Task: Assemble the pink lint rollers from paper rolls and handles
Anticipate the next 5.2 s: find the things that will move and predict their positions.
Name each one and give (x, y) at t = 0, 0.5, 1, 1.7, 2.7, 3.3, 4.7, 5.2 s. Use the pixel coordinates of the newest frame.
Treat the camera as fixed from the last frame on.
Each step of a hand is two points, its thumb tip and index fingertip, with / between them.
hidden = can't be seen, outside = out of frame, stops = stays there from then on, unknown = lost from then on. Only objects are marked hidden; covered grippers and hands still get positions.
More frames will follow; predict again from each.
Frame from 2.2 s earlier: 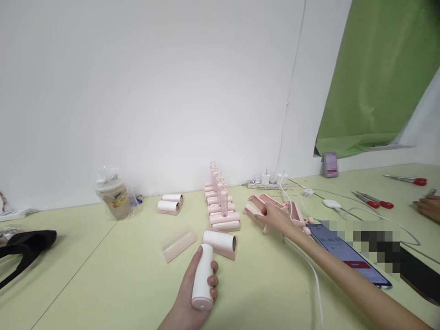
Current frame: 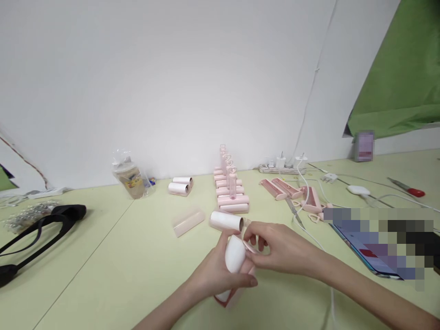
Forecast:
white paper roll: (234, 258) (233, 285) (226, 261) (240, 260) (230, 274) (247, 275) (247, 280) (242, 280)
pink roller frame: (243, 271) (249, 282) (240, 260) (251, 253) (232, 260) (247, 260) (241, 268) (251, 279)
translucent pink roller cover: (188, 222) (188, 222) (188, 222) (190, 222) (222, 276) (247, 281) (248, 286) hidden
translucent pink handle tube: (262, 230) (262, 230) (262, 230) (262, 230) (262, 230) (269, 218) (245, 244) (254, 250)
left hand: (255, 280)/(242, 236) (237, 314)/(243, 283) (235, 280)/(239, 257) (195, 231)/(183, 206) (229, 284)/(226, 246) (230, 282)/(234, 255) (235, 293)/(224, 267) outside/(234, 292)
right hand: (252, 251)/(247, 244) (260, 295)/(253, 284) (241, 262)/(240, 252) (245, 242)/(240, 239) (236, 269)/(232, 261) (263, 217)/(262, 211) (240, 247)/(246, 241) (246, 252)/(252, 249)

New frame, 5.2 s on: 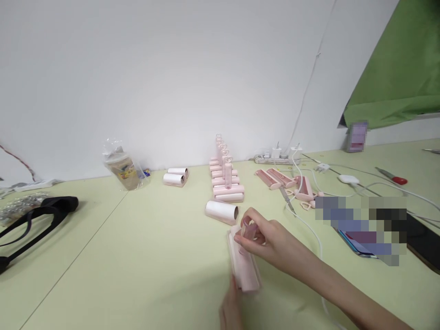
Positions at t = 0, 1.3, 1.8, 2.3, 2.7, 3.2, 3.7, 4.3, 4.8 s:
white paper roll: (235, 264) (253, 268) (244, 265) (247, 265) (241, 255) (240, 256) (244, 253) (246, 253) (249, 252)
pink roller frame: (244, 263) (248, 257) (254, 268) (259, 266) (249, 258) (239, 244) (247, 245) stops
translucent pink roller cover: hidden (253, 273) (241, 270) (244, 266) (243, 264) (242, 261) (244, 258) (246, 256) (249, 257)
translucent pink handle tube: (247, 236) (258, 232) (258, 237) (257, 237) (251, 234) (239, 229) (240, 227) (240, 227) (217, 227)
pink handle cap with loop: hidden hidden hidden hidden hidden (307, 199) (241, 212) (241, 209) (242, 213)
left hand: (255, 309)/(227, 275) (243, 272)/(238, 248) (280, 326)/(228, 266) unknown
right hand: (240, 238)/(245, 235) (248, 229)/(255, 229) (249, 235)/(256, 237) (243, 237)/(251, 236) (298, 188)/(292, 185) (308, 198)/(308, 200) (241, 213)/(235, 214) (240, 214)/(237, 217) (239, 220)/(237, 219)

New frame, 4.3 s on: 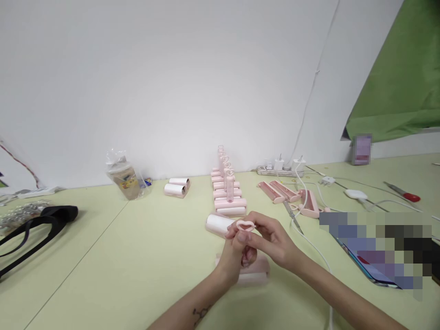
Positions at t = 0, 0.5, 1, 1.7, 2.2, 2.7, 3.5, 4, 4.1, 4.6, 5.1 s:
white paper roll: (250, 278) (251, 276) (209, 276) (235, 226) (229, 225) stops
pink roller frame: (253, 267) (253, 267) (213, 264) (236, 216) (229, 216) stops
translucent pink roller cover: (250, 283) (254, 285) (214, 287) (238, 229) (235, 221) stops
translucent pink handle tube: (243, 247) (219, 247) (196, 246) (218, 217) (229, 203) stops
pink handle cap with loop: (244, 228) (247, 234) (195, 231) (229, 188) stops
white paper roll: (221, 225) (221, 225) (224, 225) (271, 242) (261, 248) (258, 250) (263, 246) (273, 246) (273, 249) (269, 253) (264, 277)
translucent pink roller cover: (217, 233) (217, 233) (222, 234) (268, 253) (253, 255) (247, 251) (218, 236) (216, 262) (216, 261) (210, 257) (210, 257)
round pink end cap: hidden hidden hidden hidden hidden hidden (251, 255) (261, 254) (263, 257) (265, 247) (267, 236)
left hand: (243, 230)/(251, 241) (252, 233)/(246, 246) (216, 232)/(204, 256) (239, 186)/(236, 199) (188, 207)/(187, 206) (252, 255)/(235, 233) (221, 237)/(210, 215) (209, 265)/(193, 251) (206, 265)/(192, 250) (267, 230)/(248, 218) (265, 245)/(253, 238)
right hand: (243, 235)/(240, 237) (242, 242)/(240, 240) (230, 233)/(229, 220) (287, 253)/(279, 242) (278, 254)/(254, 241) (262, 249)/(244, 253) (263, 237)/(250, 244) (270, 233)/(255, 239) (271, 233)/(255, 243) (276, 243)/(253, 238) (271, 238)/(270, 232)

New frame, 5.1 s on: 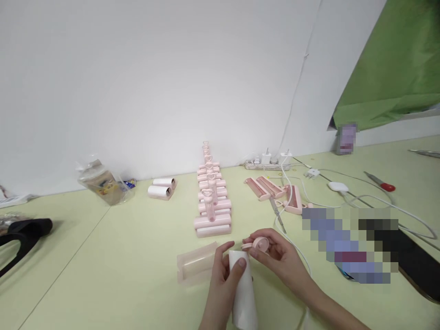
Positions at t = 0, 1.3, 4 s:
white paper roll: (243, 290) (218, 259) (272, 239)
round pink end cap: (247, 246) hidden (292, 242)
round pink end cap: (261, 245) (222, 284) hidden
left hand: (245, 257)/(235, 245) (210, 233)/(220, 235) unknown
right hand: (251, 249)/(251, 240) (232, 287)/(216, 285) (294, 233)/(262, 225)

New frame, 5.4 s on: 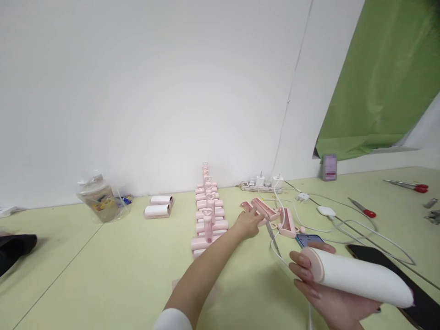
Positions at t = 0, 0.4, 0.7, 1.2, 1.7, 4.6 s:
white paper roll: (357, 277) (348, 268) (288, 250) (292, 246) (261, 273) (228, 281)
round pink end cap: (313, 265) (304, 255) (265, 233) hidden hidden (209, 248)
round pink end cap: (410, 297) (399, 285) (308, 262) (311, 258) (284, 301) (243, 312)
pink roller frame: (252, 213) (257, 251) (259, 269) (266, 268) hidden (210, 305)
translucent pink handle tube: hidden hidden hidden (257, 289) (225, 279) hidden
left hand: (258, 227)/(262, 216) (264, 265)/(268, 256) (272, 281)/(270, 280) (268, 279)/(265, 270) (217, 246)/(226, 249) (212, 247)/(217, 247)
right hand: (378, 286)/(326, 254) (376, 269)/(309, 243) (304, 254)/(284, 227) (307, 250)/(286, 228) (281, 315)/(249, 245) unknown

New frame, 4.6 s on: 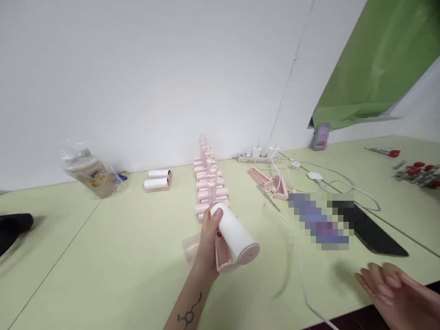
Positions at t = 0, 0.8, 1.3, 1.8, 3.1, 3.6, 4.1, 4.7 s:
white paper roll: (234, 234) (239, 234) (226, 229) (231, 233) (215, 233) (218, 230) (217, 230) (214, 230)
round pink end cap: (216, 210) (221, 212) (203, 213) hidden hidden hidden hidden hidden
round pink end cap: (249, 254) (253, 251) (246, 243) (240, 258) hidden hidden hidden hidden
pink roller frame: (222, 251) (230, 251) (218, 240) (214, 221) (222, 222) (227, 221) (225, 221) (222, 220)
left hand: (220, 208)/(222, 209) (219, 210)/(226, 213) (211, 211)/(203, 209) (214, 209)/(210, 204) (208, 210)/(205, 203) (211, 208)/(215, 207) unknown

